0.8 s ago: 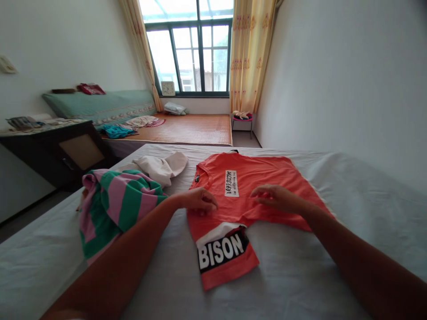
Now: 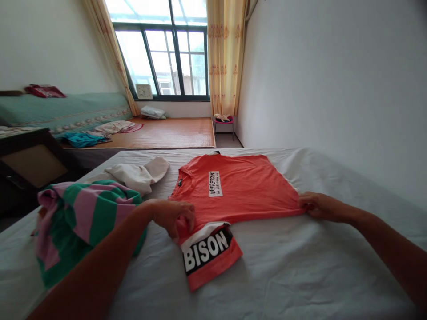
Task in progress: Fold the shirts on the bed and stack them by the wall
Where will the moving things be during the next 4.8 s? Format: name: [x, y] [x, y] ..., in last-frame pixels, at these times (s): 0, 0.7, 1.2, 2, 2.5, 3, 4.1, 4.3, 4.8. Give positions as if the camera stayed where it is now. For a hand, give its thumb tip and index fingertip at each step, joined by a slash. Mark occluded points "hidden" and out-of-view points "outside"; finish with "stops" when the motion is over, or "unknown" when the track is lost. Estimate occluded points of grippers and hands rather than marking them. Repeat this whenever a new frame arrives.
orange printed T-shirt: [234, 191] [228, 190] [230, 189] [235, 175] [240, 182] stops
left hand: [179, 248]/[191, 234] [177, 237]/[187, 230] [179, 229]/[187, 231] [185, 188]/[188, 187] [182, 206]/[189, 199] [191, 195]/[196, 185] [198, 197]/[198, 186] [188, 191]/[191, 181] [204, 200]/[204, 186]

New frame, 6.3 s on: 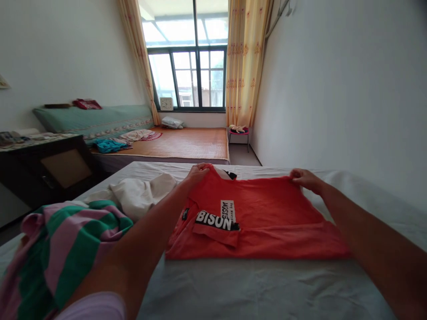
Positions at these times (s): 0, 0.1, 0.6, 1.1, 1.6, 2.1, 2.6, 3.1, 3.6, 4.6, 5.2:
orange printed T-shirt: [254, 218] [256, 217] [261, 231] [258, 232] [249, 228] [250, 228] [258, 232] [256, 232] [266, 230] [252, 227] [251, 227]
left hand: [210, 170]/[212, 170] [206, 177]/[210, 177] [200, 236]/[214, 220] [199, 230]/[209, 234] [204, 228]/[212, 230] [206, 228]/[212, 230] [203, 237]/[212, 229] [208, 236]/[215, 235] [204, 212]/[209, 202] [220, 233]/[223, 218] [217, 233]/[222, 218]
right hand: [289, 181]/[291, 179] [299, 185]/[298, 181] [290, 214]/[278, 206] [262, 207]/[257, 207] [300, 200]/[305, 200] [304, 196]/[306, 192] [319, 192]/[317, 188] [293, 205]/[283, 196] [239, 220]/[235, 209] [299, 203]/[295, 196] [313, 213]/[327, 216]

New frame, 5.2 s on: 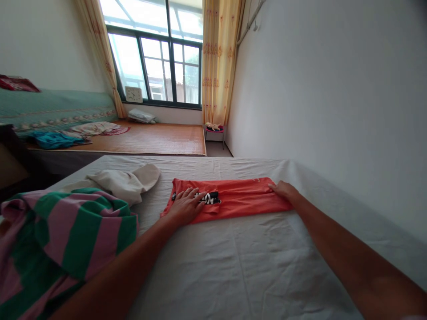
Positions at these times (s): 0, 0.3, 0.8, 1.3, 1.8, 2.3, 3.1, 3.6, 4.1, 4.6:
orange printed T-shirt: [228, 199] [221, 204] [198, 210] [201, 208] [91, 239] [125, 220] [178, 208] [263, 174] [293, 188] hidden
left hand: [204, 203]/[206, 194] [203, 204]/[205, 195] [203, 204]/[206, 195] [203, 203]/[206, 195] [175, 176]/[180, 178] [174, 192]/[181, 180] [185, 193]/[188, 187] [178, 192]/[177, 185] [190, 189]/[186, 181] [196, 192]/[195, 183]
right hand: [269, 185]/[277, 187] [269, 185]/[272, 184] [229, 186]/[231, 183] [242, 199]/[251, 203] [199, 186]/[197, 181] [187, 191]/[183, 188] [200, 194]/[202, 187] [250, 174]/[249, 166] [288, 178]/[284, 175] unknown

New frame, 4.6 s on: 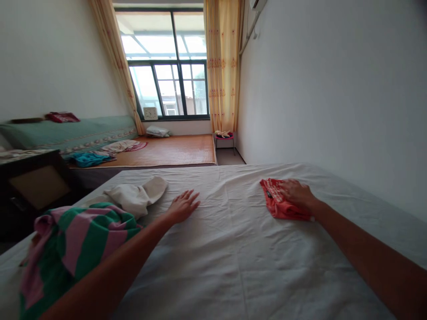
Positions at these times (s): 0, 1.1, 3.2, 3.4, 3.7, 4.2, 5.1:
white T-shirt with cartoon print: [135, 196] [133, 196] [219, 214] [219, 214] [219, 214] [219, 214] [200, 229]
green and pink striped shirt: [77, 242] [77, 242] [77, 261] [89, 254] [72, 255] [63, 227] [68, 238]
left hand: [198, 203]/[199, 194] [158, 218]/[159, 208] [178, 234]/[180, 215] [123, 266]/[146, 235] [103, 237]/[118, 232] [127, 230]/[126, 229] [151, 193]/[151, 195]

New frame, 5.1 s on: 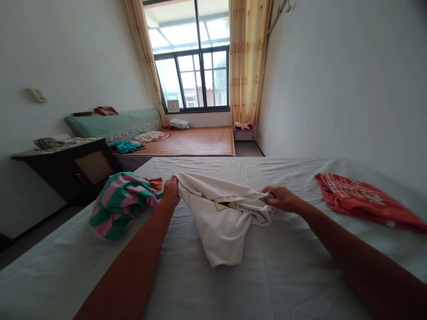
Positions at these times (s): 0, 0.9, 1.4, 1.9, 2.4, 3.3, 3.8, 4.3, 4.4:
white T-shirt with cartoon print: [223, 212] [215, 193] [227, 186] [245, 206] [241, 207] [240, 196] [237, 196] [248, 208] [249, 193]
left hand: [181, 175]/[180, 177] [208, 194]/[212, 191] [207, 207]/[209, 205] [208, 193]/[209, 186] [191, 195]/[197, 192] [187, 184]/[185, 182] unknown
right hand: [267, 200]/[261, 195] [244, 215]/[237, 192] [273, 178]/[270, 178] [280, 202]/[266, 191] [263, 238]/[250, 236] [281, 185]/[277, 179] [272, 211]/[264, 210] [302, 203]/[293, 195] [293, 173]/[294, 170]

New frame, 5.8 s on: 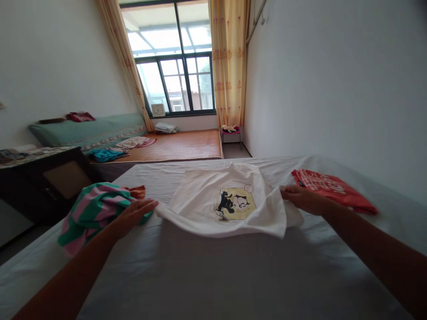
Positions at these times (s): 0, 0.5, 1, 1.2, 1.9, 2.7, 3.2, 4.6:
white T-shirt with cartoon print: [223, 203] [225, 191] [223, 203] stops
left hand: [158, 203]/[155, 207] [178, 199]/[179, 190] [163, 225]/[161, 226] [165, 216]/[156, 224] [187, 176]/[189, 174] [205, 209]/[209, 206] [180, 209]/[179, 207] [224, 194]/[226, 185]
right hand: [275, 194]/[275, 203] [275, 200]/[274, 185] [285, 204]/[291, 212] [276, 186]/[282, 190] [258, 171]/[259, 169] [258, 195]/[254, 192] [259, 188]/[260, 179] [259, 192]/[254, 188]

